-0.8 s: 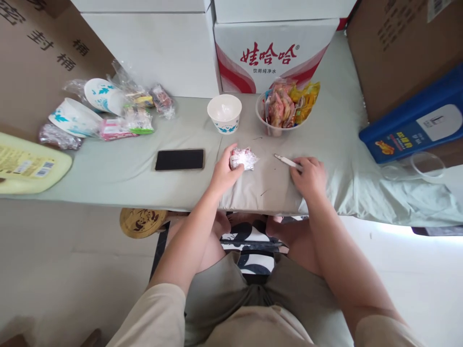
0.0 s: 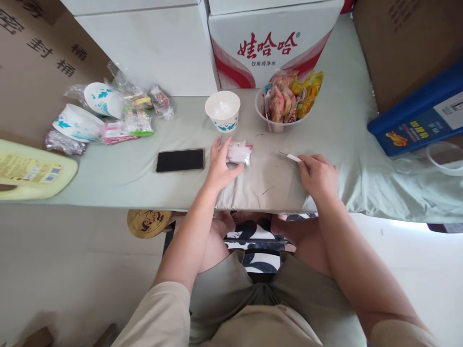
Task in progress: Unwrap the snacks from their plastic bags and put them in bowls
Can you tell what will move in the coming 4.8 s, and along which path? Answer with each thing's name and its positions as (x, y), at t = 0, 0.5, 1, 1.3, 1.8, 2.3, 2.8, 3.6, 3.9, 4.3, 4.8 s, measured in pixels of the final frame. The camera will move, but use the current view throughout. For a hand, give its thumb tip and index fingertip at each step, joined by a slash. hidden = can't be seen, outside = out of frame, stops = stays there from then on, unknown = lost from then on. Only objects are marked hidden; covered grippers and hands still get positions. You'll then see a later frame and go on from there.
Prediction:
red and white snack packets: (238, 154) (253, 167) (258, 168) (260, 171) (255, 169) (259, 169) (262, 163) (260, 169) (257, 179) (260, 181) (265, 188)
clear plastic wrapper: (238, 154) (249, 164) (252, 164) (255, 169) (252, 168) (255, 168) (266, 164) (257, 170) (259, 183) (257, 192) (248, 206)
white utility knife: (298, 160) (306, 166) stops
left hand: (242, 167)/(235, 140) (243, 151)/(238, 154) (239, 156)/(232, 149) (246, 156)/(241, 154) (248, 161)/(240, 161) (248, 162)/(238, 161) (235, 164)/(236, 153) (233, 171)/(230, 173) (236, 195)/(234, 193) (249, 188)/(248, 170) (248, 174)/(244, 176)
right hand: (300, 162)/(295, 158) (270, 174)/(265, 162) (270, 173)/(261, 165) (274, 173)/(263, 172) (269, 176)/(255, 169) (271, 173)/(263, 168) (300, 169)/(296, 156) (279, 178)/(273, 178) (275, 197)/(271, 197) (280, 188)/(275, 171) (262, 194)/(254, 178)

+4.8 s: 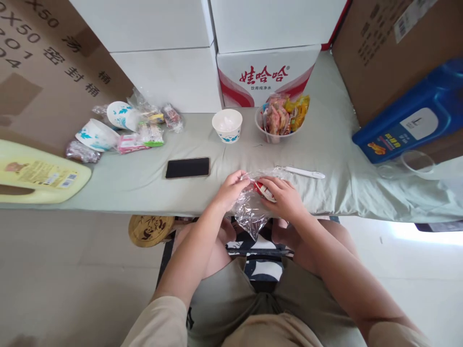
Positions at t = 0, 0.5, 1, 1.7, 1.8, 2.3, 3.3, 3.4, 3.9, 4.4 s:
red and white snack packets: (265, 191) (313, 141) (269, 109) (264, 122) (267, 114) stops
clear plastic wrapper: (251, 207) (264, 191) (254, 189) (255, 188) (255, 188) (253, 191) (253, 189) (251, 189) (257, 194) (258, 192)
left hand: (250, 178)/(247, 180) (236, 170)/(237, 170) (238, 169)/(239, 170) (240, 170)/(242, 170) (240, 170)/(242, 170) (244, 170)/(243, 169) (238, 162)/(238, 156) (234, 160)/(235, 157) (240, 172)/(242, 163) (236, 170)/(239, 159)
right hand: (263, 196)/(256, 182) (305, 140)/(310, 131) (258, 102)/(268, 98) (254, 117)/(255, 107) (253, 112)/(255, 104) (274, 188)/(269, 181) (281, 199)/(274, 183) (281, 201)/(273, 184) (282, 183)/(284, 163) (295, 171)/(290, 168)

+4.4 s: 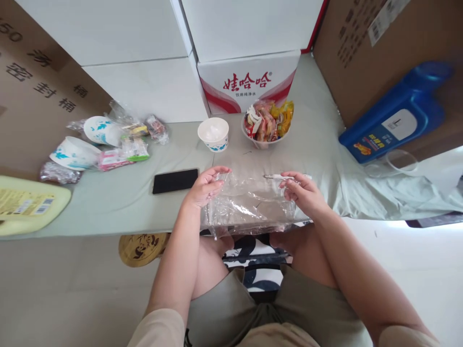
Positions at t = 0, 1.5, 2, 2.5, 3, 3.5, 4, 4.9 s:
clear plastic wrapper: (250, 204) (251, 189) (253, 198) (246, 200) (238, 201) (252, 200) (253, 201) (259, 219)
left hand: (225, 184)/(228, 171) (219, 205)/(223, 208) (208, 200)/(208, 206) (194, 202)/(192, 216) (191, 196)/(189, 214) (216, 195)/(217, 203) (219, 192)/(220, 197) (239, 208)/(241, 194)
right hand: (285, 180)/(281, 176) (283, 209)/(276, 201) (299, 197)/(291, 195) (282, 213)/(278, 195) (261, 231)/(259, 221) (296, 192)/(293, 187) (293, 191)/(291, 179) (266, 216)/(260, 191)

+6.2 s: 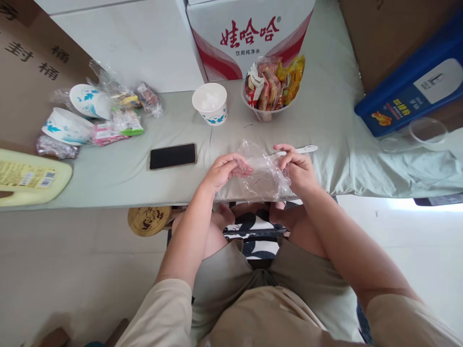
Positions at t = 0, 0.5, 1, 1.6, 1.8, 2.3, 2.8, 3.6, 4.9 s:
clear plastic wrapper: (262, 173) (256, 164) (254, 170) (257, 165) (259, 166) (257, 156) (257, 160) (266, 152) (210, 101)
left hand: (243, 161)/(244, 165) (235, 157)/(236, 159) (244, 168)/(242, 149) (246, 160)/(245, 155) (249, 165)/(249, 155) (248, 162)/(242, 150) (250, 166)/(249, 157) (249, 161)/(245, 155) (220, 100)/(213, 102)
right hand: (279, 165)/(280, 169) (269, 168)/(273, 145) (270, 165)/(277, 141) (266, 162)/(269, 161) (270, 160)/(270, 153) (272, 165)/(274, 148) (268, 167)/(264, 159) (278, 164)/(281, 160) (276, 156)/(269, 157)

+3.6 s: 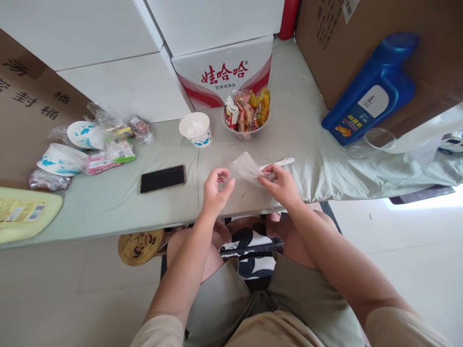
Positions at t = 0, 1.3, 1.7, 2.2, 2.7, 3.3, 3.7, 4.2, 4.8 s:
red and white snack packets: (231, 113) (231, 113) (230, 113) (281, 99) (282, 77) (275, 38) hidden hidden hidden
clear plastic wrapper: (247, 169) (197, 128) hidden hidden hidden hidden hidden hidden hidden
white paper cup with blue print: (196, 129) (196, 129) (200, 132) (231, 127) (252, 124) (284, 106) (286, 86) stops
clear bowl of snack packets: (246, 116) (246, 116) (244, 115) (295, 102) (293, 83) (284, 32) (284, 32) hidden hidden
white paper cup with blue print: (86, 135) (86, 135) (86, 135) (86, 135) (86, 135) (86, 135) (86, 135) (86, 135) (87, 147)
left hand: (233, 178)/(229, 174) (205, 127)/(200, 129) (198, 144)/(201, 138) (229, 138)/(232, 140) (247, 134)/(250, 137) (277, 109)/(278, 113) (267, 138)/(268, 133) (185, 171)/(173, 177) unknown
right hand: (260, 179)/(262, 175) (256, 171)/(251, 173) (249, 137)/(245, 136) (295, 122)/(294, 126) (284, 113)/(286, 113) (319, 72)/(311, 76) (297, 119)/(295, 118) (174, 141)/(167, 142) (90, 147)/(81, 143)

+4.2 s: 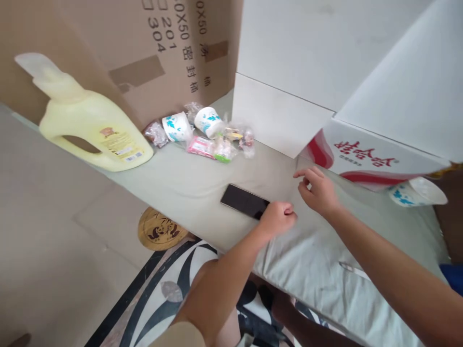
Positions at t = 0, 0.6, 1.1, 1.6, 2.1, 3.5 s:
white paper cup with blue print: (209, 121) (210, 127) (302, 133) (303, 176) (317, 169) (317, 169)
pink translucent plastic bowl: hidden hidden hidden hidden (225, 92) (212, 115)
bunch of yellow and blue wrapped snacks: hidden hidden hidden hidden (226, 83) (206, 100)
right hand: (302, 183)/(294, 179) (209, 128)/(204, 120) (284, 149)/(293, 156) (285, 167)/(282, 158) (239, 141)/(231, 126) (217, 126)/(216, 120)

